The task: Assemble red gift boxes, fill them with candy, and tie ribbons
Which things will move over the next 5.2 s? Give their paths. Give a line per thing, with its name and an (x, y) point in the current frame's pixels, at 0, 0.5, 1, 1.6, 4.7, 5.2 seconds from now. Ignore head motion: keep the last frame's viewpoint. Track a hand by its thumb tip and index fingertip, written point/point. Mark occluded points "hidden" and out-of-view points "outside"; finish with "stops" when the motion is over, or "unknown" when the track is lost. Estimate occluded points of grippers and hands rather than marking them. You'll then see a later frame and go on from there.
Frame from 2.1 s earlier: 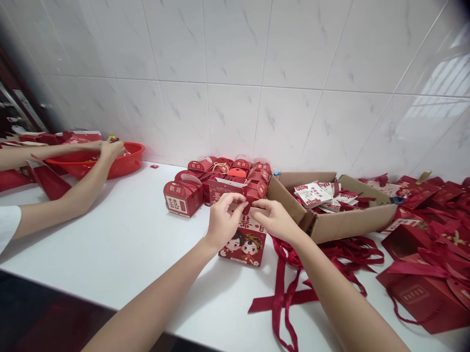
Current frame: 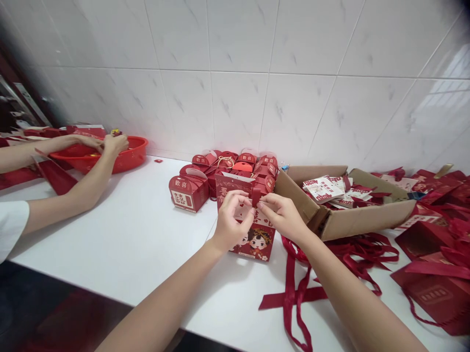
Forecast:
small red floral gift box with gold characters: (234, 185) (234, 185) (234, 185) (234, 185) (234, 199) (246, 217)
left hand: (251, 209)/(250, 208) (251, 209)/(243, 209) (253, 209)/(243, 209) (252, 209)/(243, 209) (232, 193)/(227, 178) (237, 229)/(237, 209)
right hand: (259, 204)/(258, 209) (259, 204)/(258, 209) (259, 205)/(258, 209) (259, 205)/(258, 210) (451, 171)/(432, 152) (283, 213)/(269, 220)

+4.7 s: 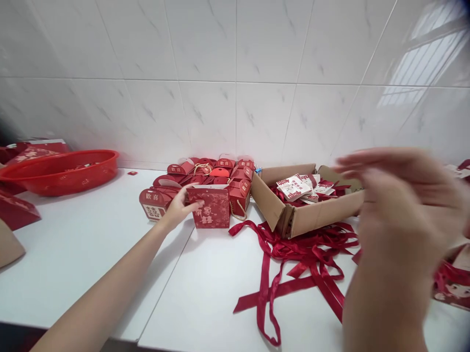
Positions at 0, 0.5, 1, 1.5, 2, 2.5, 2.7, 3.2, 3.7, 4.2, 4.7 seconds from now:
small red floral gift box with gold characters: (210, 207) (217, 225) (213, 234) (211, 236) (213, 236) (218, 235) (218, 231) (211, 230) (210, 242) stops
left hand: (204, 202)/(200, 187) (210, 238)/(207, 218) (214, 251)/(199, 221) (211, 246)/(212, 223) (210, 247)/(213, 225) (211, 248)/(212, 225) (210, 243)/(215, 228) (203, 229)/(206, 221) (202, 226)/(202, 215) (206, 228)/(209, 224) (206, 228)/(209, 225)
right hand: (349, 173)/(335, 160) (248, 218)/(235, 227) (233, 238)/(227, 242) (211, 272)/(215, 242) (221, 268)/(217, 236) (224, 248)/(237, 242) (225, 243)/(235, 241) (227, 221)/(229, 209) (223, 221)/(222, 218) (226, 224)/(224, 228) (324, 178)/(320, 175)

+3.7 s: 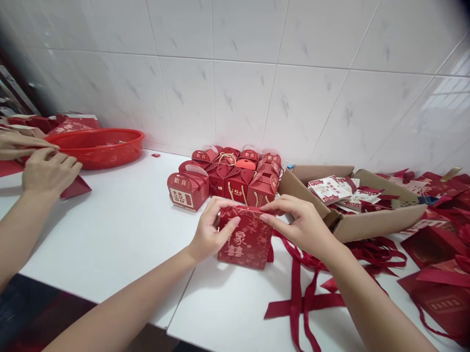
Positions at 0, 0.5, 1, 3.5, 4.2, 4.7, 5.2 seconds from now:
left hand: (237, 218)/(238, 206) (242, 221)/(243, 217) (241, 221)/(242, 218) (240, 214)/(237, 212) (239, 213)/(236, 214) (240, 215)/(241, 217) (241, 214)/(241, 217)
right hand: (264, 216)/(261, 213) (267, 220)/(265, 224) (380, 182)/(373, 178) (315, 191)/(317, 190) (310, 191)/(311, 191) (313, 184)/(314, 181) (351, 139)/(341, 142)

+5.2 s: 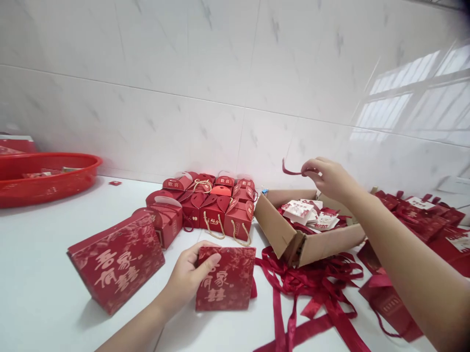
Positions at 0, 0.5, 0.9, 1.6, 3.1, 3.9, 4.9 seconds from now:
small red floral gift box with gold characters: (225, 279) (221, 288) (220, 291) (223, 292) (223, 276) (227, 275) (222, 276)
short red handle strap: (295, 172) (206, 283) (204, 299) (210, 278) (219, 281) (222, 280) (219, 249)
left hand: (222, 253)/(221, 255) (224, 266)/(225, 261) (225, 275)/(231, 268) (223, 282)/(231, 271) (215, 286)/(229, 277) (221, 291)/(232, 285) (213, 263)/(201, 230)
right hand: (308, 175)/(301, 176) (245, 267)/(235, 277) (242, 268)/(234, 276) (247, 269)/(238, 272) (237, 294)/(238, 295) (234, 295)/(236, 298) (239, 269)/(237, 273)

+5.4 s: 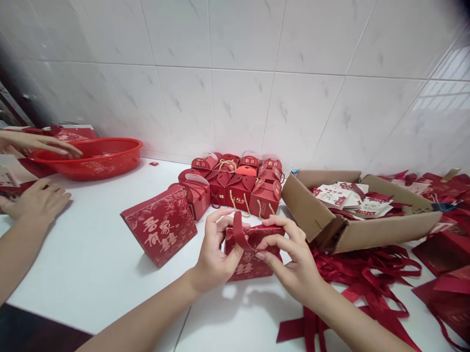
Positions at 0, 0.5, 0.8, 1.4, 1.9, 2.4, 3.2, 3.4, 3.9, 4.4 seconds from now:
small red floral gift box with gold characters: (253, 252) (252, 258) (252, 260) (250, 278) (242, 292) (241, 292) (256, 262) (259, 264) stops
short red handle strap: (240, 233) (247, 234) (248, 234) (241, 249) (233, 268) (232, 273) (233, 273) (232, 263) stops
left hand: (245, 240)/(233, 215) (245, 247)/(237, 227) (245, 250)/(239, 233) (234, 244)/(252, 231) (250, 266)/(252, 258) (251, 275)/(253, 264) (252, 274)/(255, 273) (250, 261)/(253, 263) (253, 261)/(255, 264) (255, 261)/(253, 260)
right hand: (261, 251)/(259, 252) (266, 247)/(264, 250) (268, 249)/(265, 252) (267, 269)/(267, 278) (260, 296)/(264, 301) (262, 295)/(266, 300) (266, 274)/(269, 277) (264, 268)/(261, 256) (261, 268)/(254, 254) (263, 261)/(255, 254)

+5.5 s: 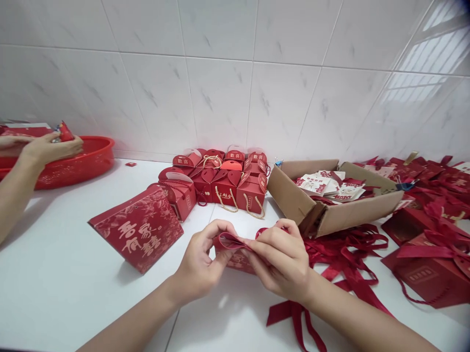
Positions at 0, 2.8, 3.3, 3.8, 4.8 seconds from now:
large red floral gift box with gold characters: (137, 230) (137, 230) (165, 236) (187, 241) (293, 305)
long red satin ribbon: hidden outside outside (427, 331) (438, 351)
left hand: (238, 244)/(236, 240) (199, 247)/(195, 216) unknown
right hand: (251, 248)/(245, 245) outside outside (441, 266)/(424, 254) outside/(278, 240)

